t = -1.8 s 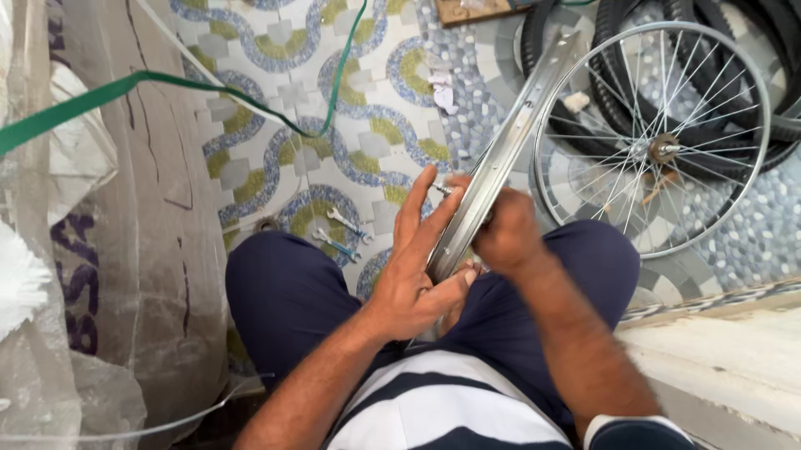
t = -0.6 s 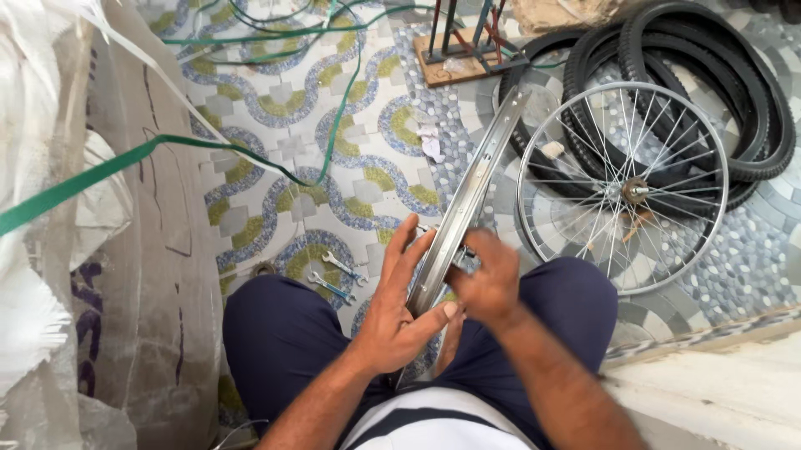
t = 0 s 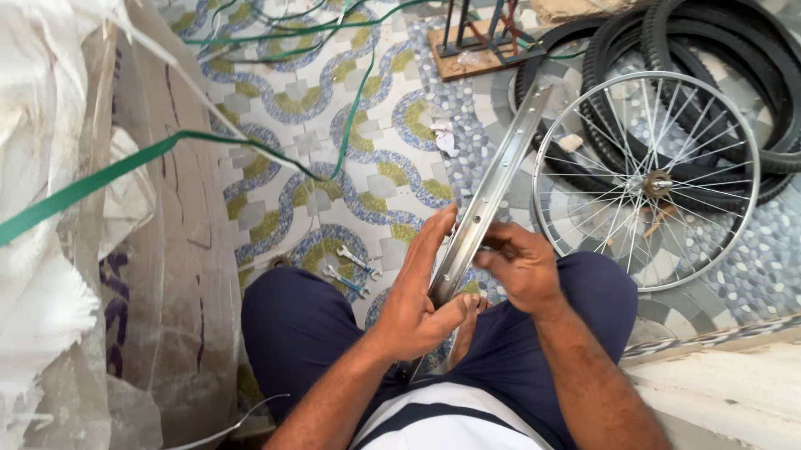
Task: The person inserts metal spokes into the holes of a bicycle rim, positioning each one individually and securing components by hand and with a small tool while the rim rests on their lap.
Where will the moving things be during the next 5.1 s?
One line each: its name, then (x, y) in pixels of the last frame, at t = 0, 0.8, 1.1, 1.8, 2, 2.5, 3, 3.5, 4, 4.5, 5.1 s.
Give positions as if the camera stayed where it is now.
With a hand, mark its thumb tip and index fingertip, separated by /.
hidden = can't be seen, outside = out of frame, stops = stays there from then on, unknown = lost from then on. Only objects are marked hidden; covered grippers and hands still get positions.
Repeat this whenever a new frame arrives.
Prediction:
silver spoked bicycle wheel: (483, 210) (488, 209) (480, 215) (484, 217) (485, 218) (484, 214) (480, 213) (479, 210) (476, 211) (476, 224) (493, 225)
left hand: (464, 299)/(446, 211) (469, 301)/(435, 250) (464, 301)/(433, 268) (469, 309)/(435, 278) (472, 308)/(436, 280) (468, 304)/(434, 275) (469, 301)/(432, 273) (467, 300)/(431, 274) (467, 297)/(432, 276) (463, 312)/(448, 282) (455, 333)/(446, 314)
right hand: (479, 256)/(476, 230) (450, 244)/(481, 243) (469, 263)/(463, 240) (446, 262)/(475, 242) (447, 275)/(439, 252) (487, 273)/(453, 242) (467, 250)/(471, 231) (462, 244)/(477, 224) (478, 248)/(457, 228) (474, 255)/(458, 244) (517, 203)/(499, 196)

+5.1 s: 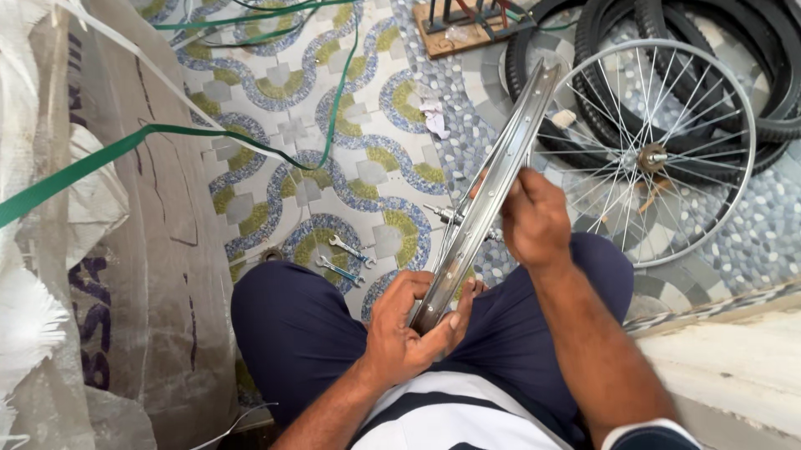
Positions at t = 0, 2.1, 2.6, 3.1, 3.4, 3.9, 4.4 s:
silver spoked bicycle wheel: (483, 206) (400, 172) (433, 165) (469, 203) (470, 204) (468, 184) (450, 194)
left hand: (449, 318)/(439, 300) (410, 75)/(400, 84) (441, 159)/(401, 95) (425, 190)/(423, 200) (426, 197)/(433, 212) (411, 183)/(414, 191) (411, 186)/(417, 203)
right hand: (508, 181)/(489, 175) (401, 358)/(404, 359) (484, 203)/(475, 211) (479, 203)/(475, 201) (483, 197)/(482, 200) (485, 173)/(477, 182) (475, 189)/(472, 196)

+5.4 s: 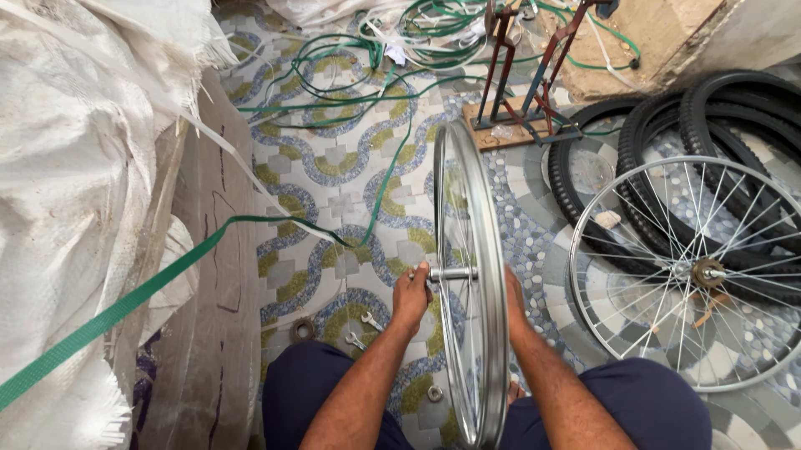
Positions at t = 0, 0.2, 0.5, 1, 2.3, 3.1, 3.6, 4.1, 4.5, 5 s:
silver spoked bicycle wheel: (466, 275) (468, 277) (457, 273) (433, 264) (433, 272) (427, 265) (429, 265) (445, 267) (444, 265) (440, 262)
brown metal freewheel sprocket: (303, 330) (303, 330) (303, 330) (317, 323) (512, 255) (446, 272) (451, 274) (464, 280) (460, 274) (458, 273)
left hand: (424, 264)/(429, 280) (423, 256)/(424, 266) (392, 245)/(371, 222) (332, 343)/(322, 327) (429, 315)/(399, 232) (404, 316)/(382, 233) (406, 316)/(383, 232) (428, 310)/(412, 226) (429, 306)/(416, 219) (427, 306)/(408, 220)
right hand: (496, 265)/(483, 273) (526, 259)/(518, 227) unknown

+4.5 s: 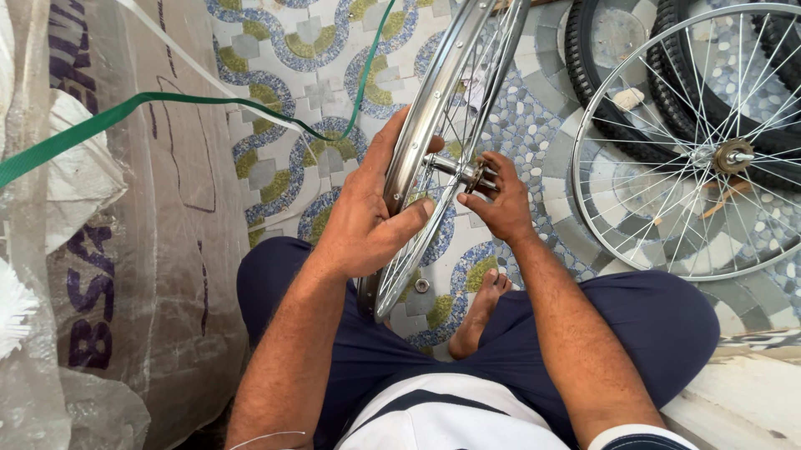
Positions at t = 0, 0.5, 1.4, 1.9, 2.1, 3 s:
brown metal freewheel sprocket: (476, 176) (474, 175) (470, 174) (465, 174) (451, 179) (478, 181)
left hand: (423, 212)/(409, 104) (421, 211)/(400, 106) (413, 212)/(394, 107) (411, 211)/(391, 108) (417, 214)/(397, 110) (426, 213)/(399, 115)
right hand: (461, 197)/(484, 153) (456, 195)/(491, 144) (461, 194)/(481, 148) (448, 196)/(474, 143) (479, 171)/(500, 144) (457, 193)/(480, 158)

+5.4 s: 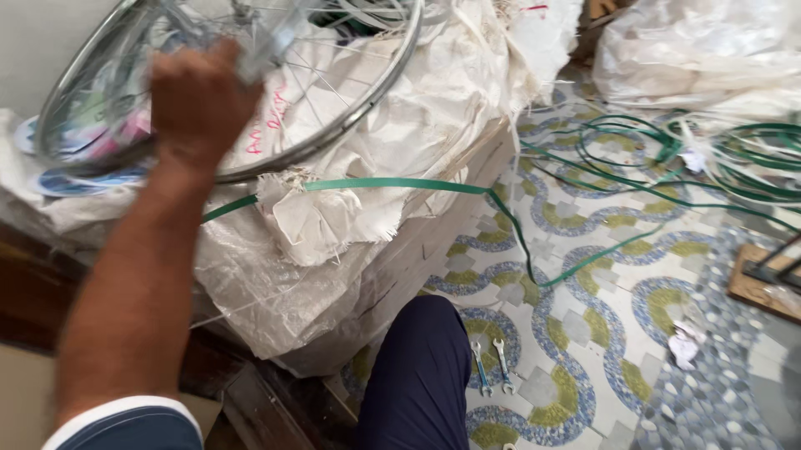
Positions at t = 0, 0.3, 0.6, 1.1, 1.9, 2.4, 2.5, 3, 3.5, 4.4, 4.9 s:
silver spoked bicycle wheel: (257, 35) hidden hidden hidden (703, 368) (662, 356) (658, 355) (649, 352) (654, 355) (630, 336) (638, 354)
small round metal spoke key: (508, 446) (508, 446) (508, 446) (534, 418) (618, 429) (687, 437) (711, 423) (784, 410) outside outside (689, 365)
left hand: (261, 62)/(233, 57) (349, 71)/(320, 59) (497, 257)/(481, 244) (574, 297)/(559, 288) (623, 369)/(608, 366) (583, 354)/(578, 375) (580, 356)/(573, 377) (565, 363)/(565, 380) (597, 384)/(582, 370) (648, 312)/(650, 258) (583, 373)/(607, 333)

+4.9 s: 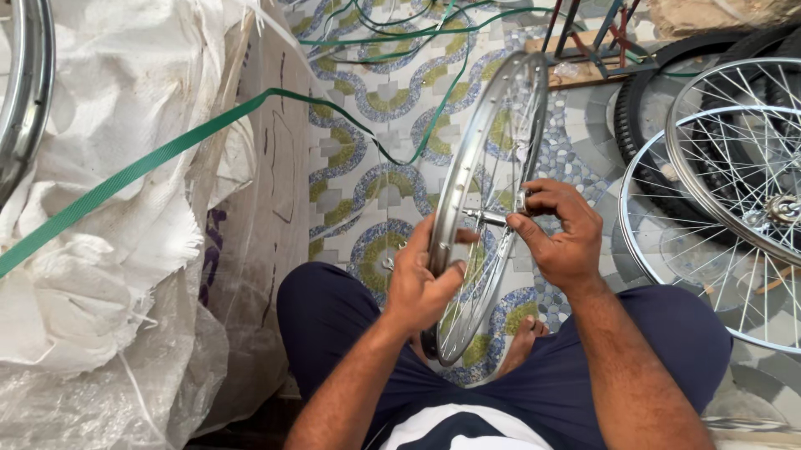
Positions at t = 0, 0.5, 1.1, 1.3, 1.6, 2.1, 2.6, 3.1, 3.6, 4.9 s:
silver spoked bicycle wheel: (486, 215) (476, 215) (472, 220) (472, 217) (469, 219) (465, 218) (471, 222) (473, 219) (466, 217) (475, 199)
small round metal spoke key: (522, 201) (477, 216) (427, 238) (430, 235) (433, 236) (436, 232) (429, 245) (450, 244) (462, 260) hidden
left hand: (459, 263)/(455, 214) (420, 226)/(434, 212) (393, 242)/(405, 227) (393, 245)/(403, 230) (389, 246)/(398, 227) (369, 252)/(399, 224) (420, 274)/(409, 219) (452, 284)/(398, 214) (459, 290)/(409, 216) (460, 288)/(414, 217)
right hand: (510, 219)/(527, 206) (469, 235)/(482, 219) (425, 259)/(432, 238) (426, 257)/(434, 236) (426, 257)/(434, 237) (432, 256)/(437, 237) (431, 234)/(418, 230) (443, 263)/(439, 233) (463, 260)/(466, 243) (451, 255)/(454, 223)

